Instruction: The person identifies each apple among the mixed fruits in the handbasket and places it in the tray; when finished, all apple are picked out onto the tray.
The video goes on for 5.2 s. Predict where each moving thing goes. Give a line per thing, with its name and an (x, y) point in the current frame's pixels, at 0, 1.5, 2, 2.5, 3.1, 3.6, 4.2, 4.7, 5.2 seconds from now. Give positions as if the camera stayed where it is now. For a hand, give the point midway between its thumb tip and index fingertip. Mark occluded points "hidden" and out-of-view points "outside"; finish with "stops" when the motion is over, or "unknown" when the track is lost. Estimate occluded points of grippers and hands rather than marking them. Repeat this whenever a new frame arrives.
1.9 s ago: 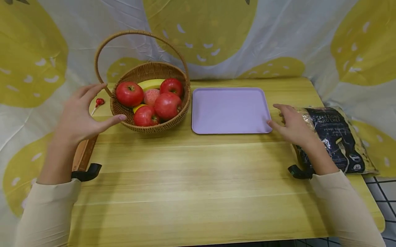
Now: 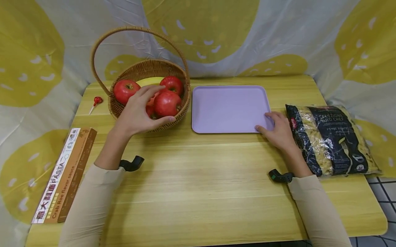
red apple: (167, 104) (166, 100) (170, 93) (190, 95) (223, 95) (220, 92) (215, 92) stops
left hand: (165, 103) (166, 97) (166, 91) (191, 93) (224, 92) (219, 87) (213, 87) (210, 87) (210, 91)

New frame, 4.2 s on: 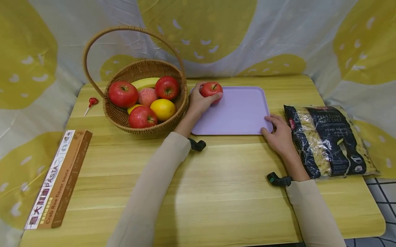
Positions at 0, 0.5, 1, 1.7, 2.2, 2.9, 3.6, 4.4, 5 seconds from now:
left hand: (210, 87) (208, 87) (207, 92) (210, 107) (181, 99) (134, 84) (126, 85) (125, 85) (128, 89)

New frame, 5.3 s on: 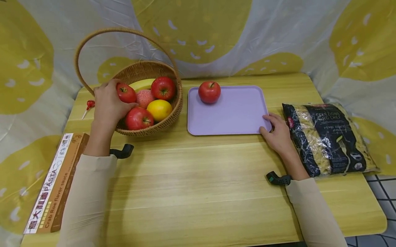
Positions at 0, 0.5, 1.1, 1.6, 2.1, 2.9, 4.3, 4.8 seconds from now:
red apple: (124, 95) (131, 92) (139, 91) (170, 91) (207, 92) (235, 94) stops
left hand: (124, 93) (132, 88) (141, 87) (171, 86) (209, 89) (236, 91) (231, 92) (233, 96)

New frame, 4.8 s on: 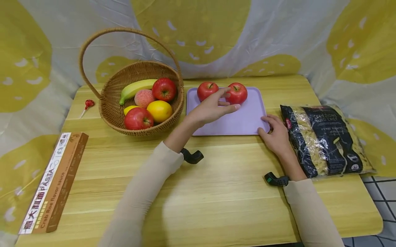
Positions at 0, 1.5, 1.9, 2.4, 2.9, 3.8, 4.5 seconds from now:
red apple: (139, 119) (139, 119) (139, 119) (139, 119) (140, 118) (136, 111) (156, 104)
left hand: (232, 96) (143, 104) (143, 108) (144, 114) (143, 119) (138, 105) (156, 97)

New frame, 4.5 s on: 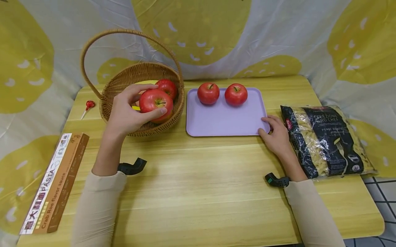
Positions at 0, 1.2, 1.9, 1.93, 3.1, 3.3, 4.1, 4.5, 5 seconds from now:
red apple: (156, 105) (209, 110) stops
left hand: (156, 98) (210, 104) (207, 105) (207, 105) (203, 112) (205, 117) (161, 93) (161, 85) (163, 84)

